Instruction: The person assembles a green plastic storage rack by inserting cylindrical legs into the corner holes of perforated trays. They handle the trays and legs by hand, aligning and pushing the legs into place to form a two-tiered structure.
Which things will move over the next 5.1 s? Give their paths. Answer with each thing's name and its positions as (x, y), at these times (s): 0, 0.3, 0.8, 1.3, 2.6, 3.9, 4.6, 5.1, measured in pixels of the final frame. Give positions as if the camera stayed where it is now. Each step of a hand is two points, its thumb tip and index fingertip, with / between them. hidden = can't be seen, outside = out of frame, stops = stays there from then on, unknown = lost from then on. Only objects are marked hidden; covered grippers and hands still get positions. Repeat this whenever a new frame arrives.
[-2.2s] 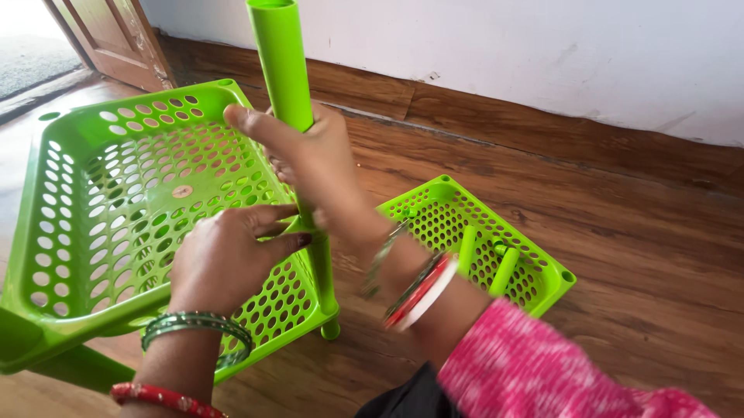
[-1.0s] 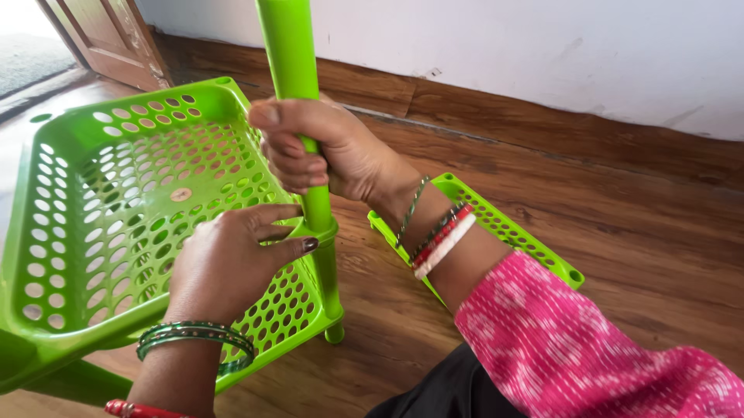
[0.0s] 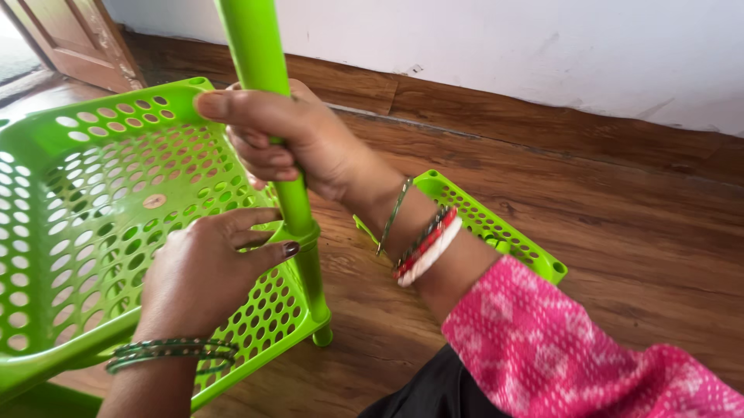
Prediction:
green cylindrical plastic leg: (270, 110) (273, 117) (274, 113) (277, 122) (273, 122) (275, 120) (279, 127) (284, 121)
right hand: (215, 96)/(262, 143) (216, 80)/(237, 122) (230, 127)/(282, 162) (218, 118)/(225, 136) (227, 82)/(265, 119) (219, 96)/(269, 151) (232, 114)/(277, 156) (225, 98)/(241, 133)

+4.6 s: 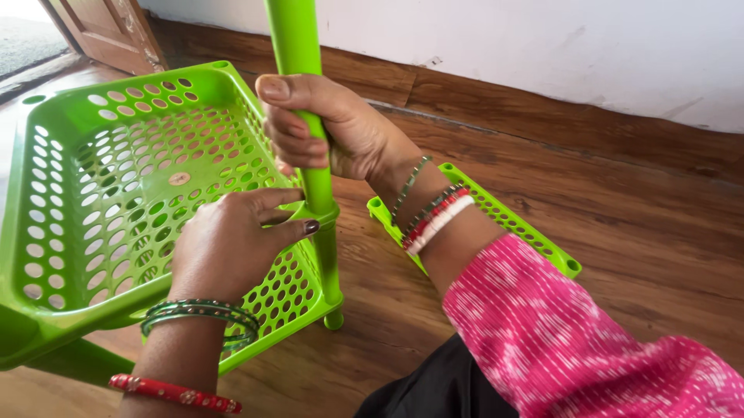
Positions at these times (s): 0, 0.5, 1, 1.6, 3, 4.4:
left hand: (314, 227)/(297, 199) (309, 227)/(294, 203) (319, 225)/(297, 200) (311, 226)/(293, 201) (312, 227)/(297, 201) (301, 207)/(289, 177)
right hand: (260, 80)/(301, 128) (252, 66)/(265, 104) (274, 51)/(302, 111) (257, 71)/(273, 105) (258, 98)/(271, 128) (346, 198)/(340, 173)

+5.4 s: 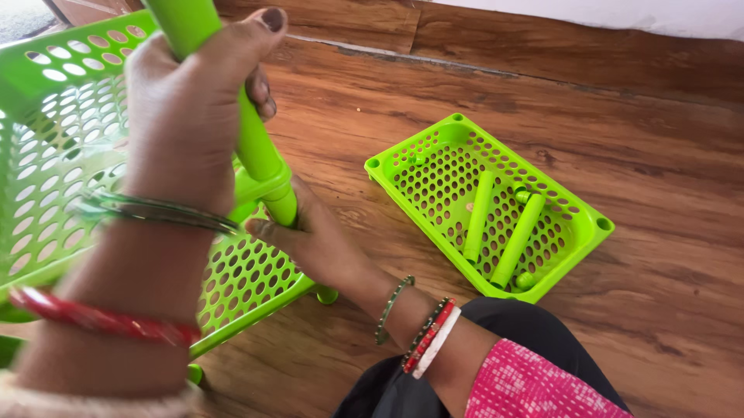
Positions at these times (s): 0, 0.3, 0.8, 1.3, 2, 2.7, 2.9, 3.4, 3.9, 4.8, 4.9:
green cylindrical plastic leg: (221, 75) (226, 77) (224, 92) (222, 104) (230, 104) (228, 96) (219, 92) (224, 99) (215, 107) (218, 101) (219, 101)
left hand: (261, 26)/(243, 39) (263, 20)/(248, 37) (269, 33)/(261, 59) (270, 68)/(257, 88) (272, 62)/(265, 73) (239, 26)/(230, 62) (237, 7)/(234, 44) (251, 48)/(247, 54) (260, 89)/(255, 99) (260, 70)/(251, 76) (264, 75)/(242, 79)
right hand: (254, 228)/(253, 184) (249, 224)/(249, 189) (257, 225)/(250, 184) (249, 233)/(246, 199) (255, 232)/(254, 203) (253, 231)/(255, 200) (254, 230)/(252, 193) (253, 232)/(253, 198) (252, 237)/(254, 200) (252, 234)/(248, 196) (252, 235)/(249, 195)

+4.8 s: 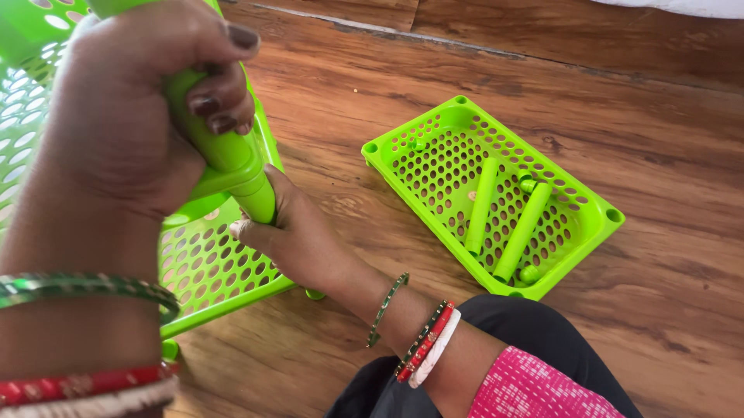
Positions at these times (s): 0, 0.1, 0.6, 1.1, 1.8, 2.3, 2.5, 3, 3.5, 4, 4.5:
green cylindrical plastic leg: (180, 75) (180, 75) (165, 69) (178, 72) (165, 76) (159, 72) (172, 68) (163, 63) (158, 64) stops
left hand: (222, 35)/(211, 42) (226, 40)/(200, 46) outside/(201, 46) (236, 27)/(217, 42) (220, 24)/(196, 43) outside/(201, 33) (211, 21)/(213, 36) outside (210, 22)/(185, 32) outside/(202, 8) (228, 57)/(194, 82)
right hand: (231, 228)/(228, 186) (232, 229)/(229, 185) (236, 231)/(238, 201) (232, 229)/(230, 191) (227, 231)/(231, 201) (227, 234)/(223, 191) (229, 233)/(234, 202) (235, 234)/(228, 190) (228, 233)/(227, 190) (232, 236)/(226, 195) (229, 239)/(230, 195)

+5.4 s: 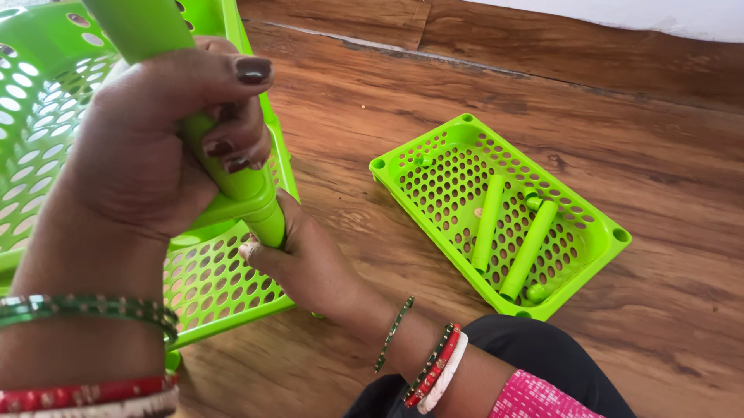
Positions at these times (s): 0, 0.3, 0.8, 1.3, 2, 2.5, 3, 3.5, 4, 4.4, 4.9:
green cylindrical plastic leg: (188, 95) (188, 88) (188, 95) (191, 86) (195, 87) (187, 95) (186, 89) (174, 91) (174, 93) (181, 96) (174, 97)
left hand: (248, 58)/(227, 84) (250, 36)/(220, 64) (254, 79)/(227, 86) (234, 15)/(223, 48) (254, 49)/(240, 77) (248, 102)/(228, 111) (250, 47)/(235, 82) (213, 150)/(201, 118) (224, 173)/(213, 147) (216, 115)/(206, 93) (192, 132)/(210, 91)
right hand: (243, 249)/(245, 209) (241, 245)/(240, 211) (242, 249)/(243, 210) (238, 241)/(236, 195) (249, 248)/(244, 207) (243, 255)/(241, 205) (239, 250)/(243, 205) (237, 209)/(264, 171) (246, 207)/(251, 170) (232, 212)/(255, 168) (228, 247)/(242, 200)

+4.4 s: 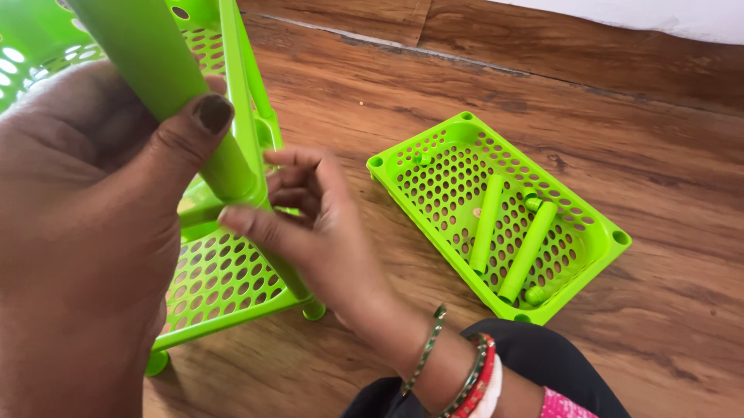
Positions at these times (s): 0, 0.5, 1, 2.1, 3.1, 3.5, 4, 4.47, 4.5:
green cylindrical plastic leg: (172, 88) (165, 90) (166, 97) (167, 100) (162, 109) (164, 107) (164, 99) (172, 101) (173, 103)
left hand: (209, 109)/(198, 85) (183, 127)/(203, 83) (239, 147)/(200, 124) (220, 48)/(220, 72) (250, 184)/(229, 146) (246, 186)/(241, 150) (243, 192)/(242, 155) (248, 181)/(225, 144) (249, 177)/(220, 143)
right hand: (225, 213)/(251, 166) (222, 248)/(236, 200) (228, 240)/(247, 196) (230, 248)/(248, 206) (224, 250)/(249, 201) (227, 253)/(250, 210) (227, 249)/(245, 202) stops

